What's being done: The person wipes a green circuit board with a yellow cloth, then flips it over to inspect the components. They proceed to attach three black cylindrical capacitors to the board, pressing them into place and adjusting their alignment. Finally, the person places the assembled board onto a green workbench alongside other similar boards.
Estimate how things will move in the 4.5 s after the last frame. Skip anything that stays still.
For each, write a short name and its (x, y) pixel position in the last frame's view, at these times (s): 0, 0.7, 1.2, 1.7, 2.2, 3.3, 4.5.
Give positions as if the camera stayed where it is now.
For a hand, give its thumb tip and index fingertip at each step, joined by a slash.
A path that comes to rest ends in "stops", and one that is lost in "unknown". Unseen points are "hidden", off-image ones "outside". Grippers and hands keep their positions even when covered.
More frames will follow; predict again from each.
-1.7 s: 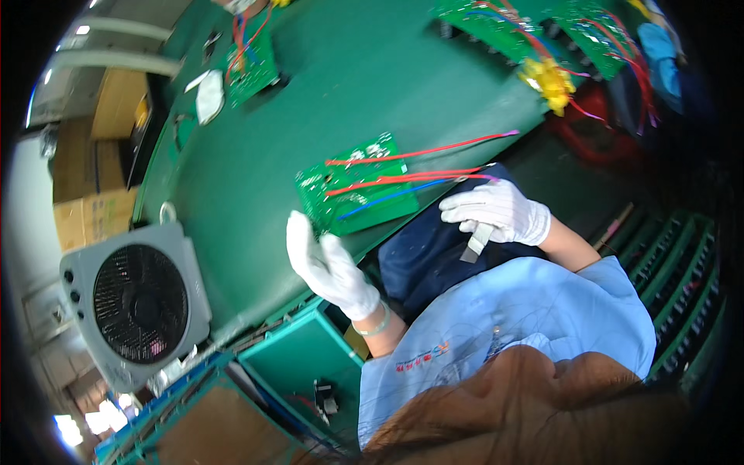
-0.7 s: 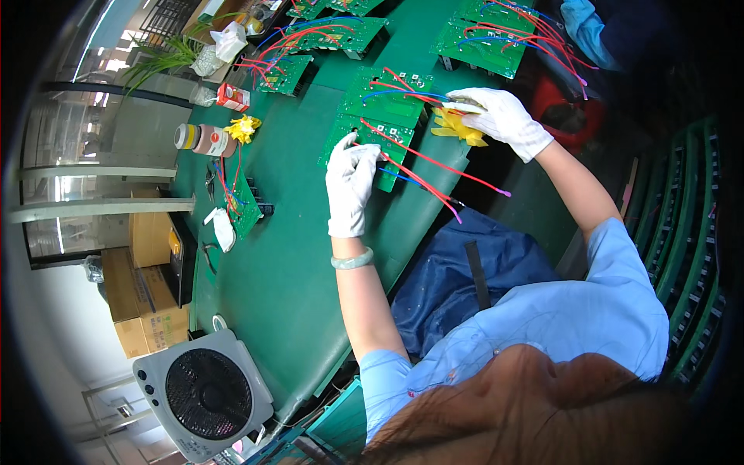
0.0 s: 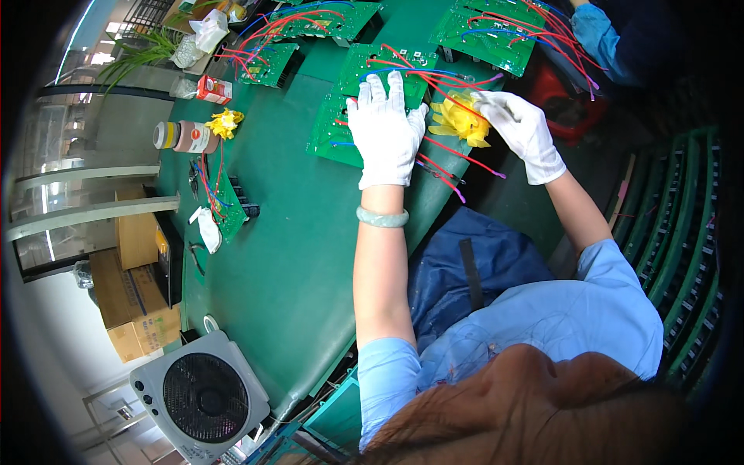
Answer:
green circuit board with red and blue wires: (355, 134) (342, 100) (347, 117) stops
green circuit board with black capacitors and wires: (229, 209) (229, 209) (223, 207) (234, 203) (256, 272) (269, 272) (314, 306)
flat metal blade: (494, 105) (480, 169) (463, 225) (388, 219) (310, 165) (415, 246) (414, 237)
left hand: (423, 107)/(396, 73) (412, 87)/(389, 57) (261, 219)/(227, 215) (248, 224)/(233, 204) (282, 287)/(257, 281) (303, 270)/(247, 276) (340, 325)/(294, 328)
right hand: (484, 109)/(483, 93) (534, 101)/(532, 78) (440, 231)/(423, 217) (376, 229)/(366, 225) (312, 185)/(306, 185) (413, 264)/(400, 268) (411, 259)/(397, 259)

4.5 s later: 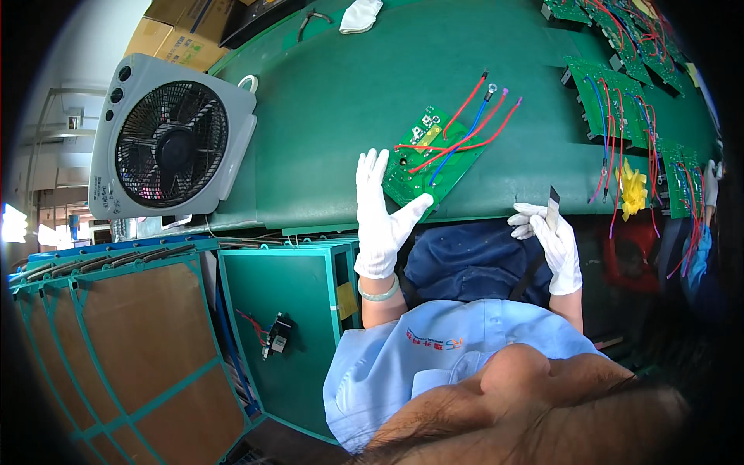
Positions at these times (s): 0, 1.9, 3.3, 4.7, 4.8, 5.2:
green circuit board with black capacitors and wires: (432, 160) (467, 167) (482, 175) (491, 179) stops
flat metal blade: (553, 208) (531, 204) hidden (541, 204) (537, 206) (534, 209)
left hand: (428, 199)/(386, 156) (441, 165)/(434, 141) (440, 165)/(423, 141) (448, 181)/(434, 158) (448, 182)/(434, 158) (439, 181)/(426, 158)
right hand: (536, 218)/(520, 206) (541, 221)/(544, 198) (660, 230)/(676, 210) (541, 216)/(548, 183) (537, 219)/(547, 193) (536, 221)/(545, 198)

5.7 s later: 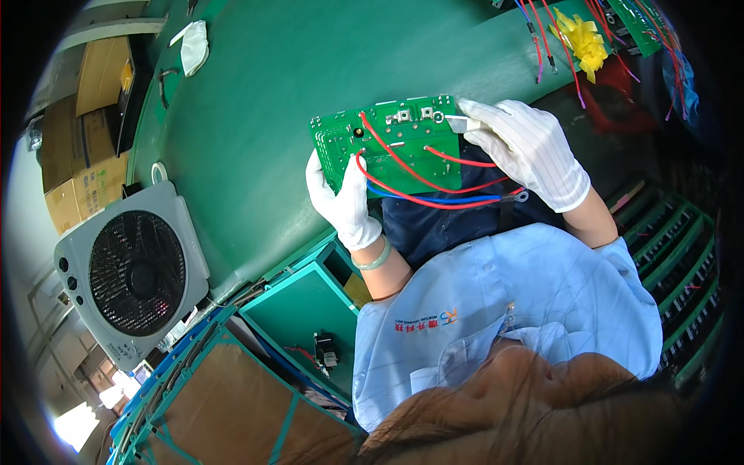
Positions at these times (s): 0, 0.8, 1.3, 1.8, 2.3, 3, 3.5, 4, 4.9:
green circuit board with black capacitors and wires: (387, 146) (386, 149) (388, 151) (389, 155) (397, 153) (395, 149) (394, 148) (406, 137) (393, 142)
flat metal blade: (465, 124) (462, 109) (464, 108) (470, 118) (490, 118) (507, 102) (502, 132) (495, 120) (484, 112)
left hand: (352, 156)/(325, 143) (361, 160)/(325, 145) (357, 160)/(324, 147) (362, 164)/(324, 148) (365, 164)/(331, 142) (374, 160)/(335, 138) (355, 184)/(330, 141) unknown
right hand: (478, 134)/(474, 105) (485, 111)/(482, 107) (480, 111)/(481, 104) (500, 126)/(472, 107) (503, 126)/(483, 100) (500, 113)/(482, 86) (479, 143)/(463, 89) (472, 128)/(460, 81) (468, 122)/(453, 78)

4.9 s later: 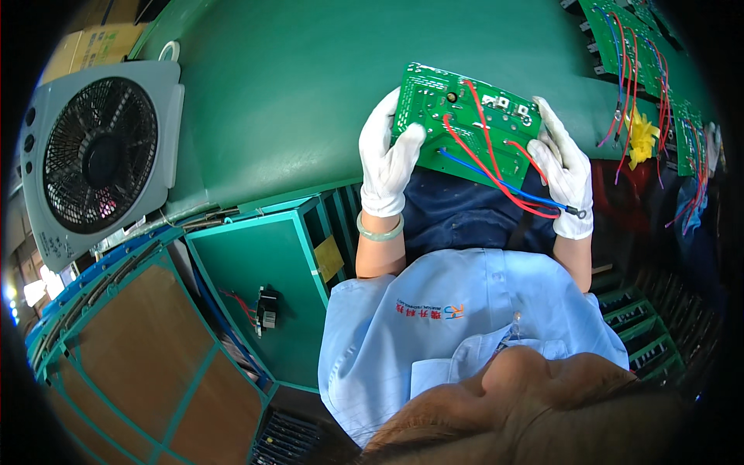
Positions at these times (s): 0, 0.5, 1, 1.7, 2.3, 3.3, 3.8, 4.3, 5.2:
flat metal blade: (551, 145) (594, 136) (531, 147) (574, 110) (548, 106) (519, 84) (510, 86) (508, 88) (517, 78)
left hand: (416, 123)/(407, 93) (408, 103)/(400, 86) (408, 100)/(401, 86) (414, 101)/(410, 86) (421, 100)/(421, 90) (421, 96)/(424, 87) stops
right hand: (533, 145)/(540, 104) (562, 119)/(569, 93) (530, 149)/(534, 135) (551, 121)/(561, 115) (519, 118)/(507, 81) (518, 95)/(507, 76) (517, 90)/(499, 77) (512, 92)/(493, 74) (517, 84)/(495, 67)

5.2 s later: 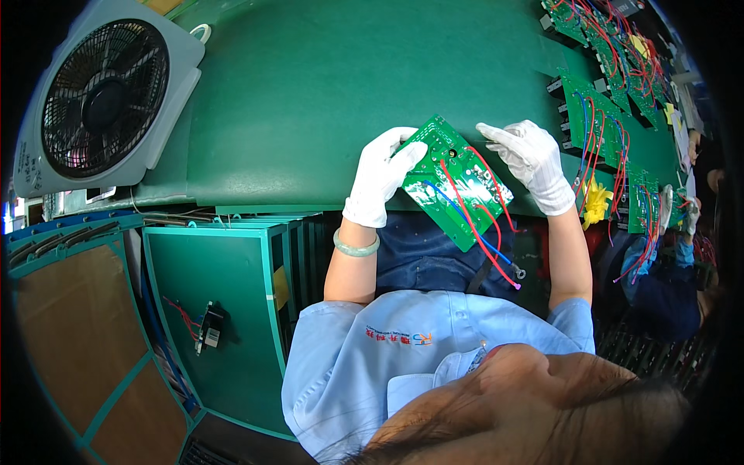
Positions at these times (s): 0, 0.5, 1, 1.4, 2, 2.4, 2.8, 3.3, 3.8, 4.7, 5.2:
green circuit board with black capacitors and wires: (452, 183) (451, 183) (447, 183) (447, 182) (456, 181) (459, 177) (456, 176) (450, 176) (456, 187) (451, 160) (448, 161)
flat metal blade: (500, 143) (489, 154) (516, 164) (493, 176) (541, 194) (492, 236) (506, 237) (510, 255) hidden hidden hidden
left hand: (423, 147)/(424, 139) (422, 147)/(423, 136) (419, 146)/(423, 138) (420, 146)/(422, 138) (422, 143)/(421, 136) (416, 142)/(415, 135) (411, 140)/(411, 133) (389, 150)/(382, 117) (398, 172)/(412, 163) (395, 147)/(394, 141) (396, 153)/(393, 147)
right hand: (498, 148)/(485, 131) (489, 156)/(481, 143) (489, 170)/(481, 144) (477, 185)/(470, 156) (521, 194)/(523, 169) (493, 229)/(484, 197) (504, 228)/(500, 203) (496, 232)/(508, 219) (510, 199)/(506, 182) (503, 157)/(497, 152) (507, 154)/(499, 154)

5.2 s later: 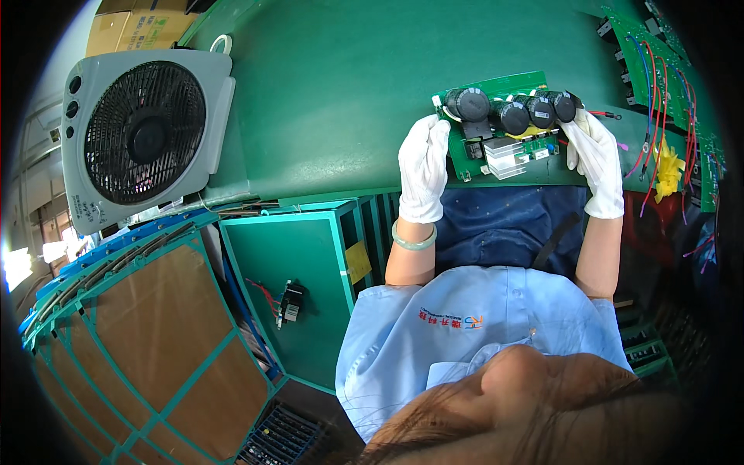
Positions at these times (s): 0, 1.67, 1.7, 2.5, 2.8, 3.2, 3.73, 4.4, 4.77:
green circuit board with black capacitors and wires: (502, 128) (491, 136) (489, 134) (481, 124) (471, 119) (474, 129) (477, 131) (480, 131) (482, 120)
flat metal blade: hidden (584, 41) (593, 50) (633, 171) (625, 142) (538, 185) (513, 156) (515, 152) (533, 162)
left hand: (442, 127)/(440, 119) (454, 121)/(438, 103) (450, 122)/(437, 104) (438, 105)/(425, 99) (431, 104)/(421, 98) (419, 114)/(416, 101) (422, 114)/(421, 108) (425, 113)/(422, 106) (432, 96)/(430, 100)
right hand: (566, 115)/(558, 114) (571, 54)/(572, 31) (584, 58)/(586, 36) (617, 168)/(618, 143) (611, 157)/(613, 135) (557, 199)/(556, 184) (547, 182)/(542, 155) (541, 178)/(540, 155) (552, 190)/(559, 175)

